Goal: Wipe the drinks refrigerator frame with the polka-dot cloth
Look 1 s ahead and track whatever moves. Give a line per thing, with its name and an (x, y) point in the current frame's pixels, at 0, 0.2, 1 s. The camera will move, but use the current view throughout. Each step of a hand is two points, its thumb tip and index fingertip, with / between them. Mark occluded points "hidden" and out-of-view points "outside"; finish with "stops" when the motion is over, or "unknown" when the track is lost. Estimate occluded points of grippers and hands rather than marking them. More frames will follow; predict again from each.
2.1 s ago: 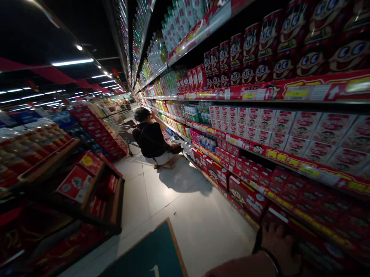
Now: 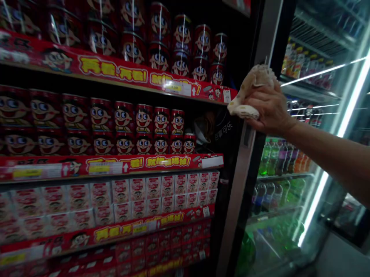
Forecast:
cream polka-dot cloth: (252, 89) (243, 165) outside
right hand: (240, 119)/(243, 114) (238, 185)/(237, 176) outside

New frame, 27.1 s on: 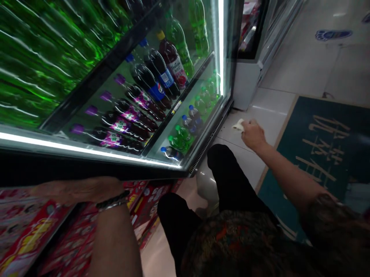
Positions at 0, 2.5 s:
cream polka-dot cloth: (239, 125) (167, 183)
right hand: (244, 132)/(238, 129) (172, 184)/(163, 180)

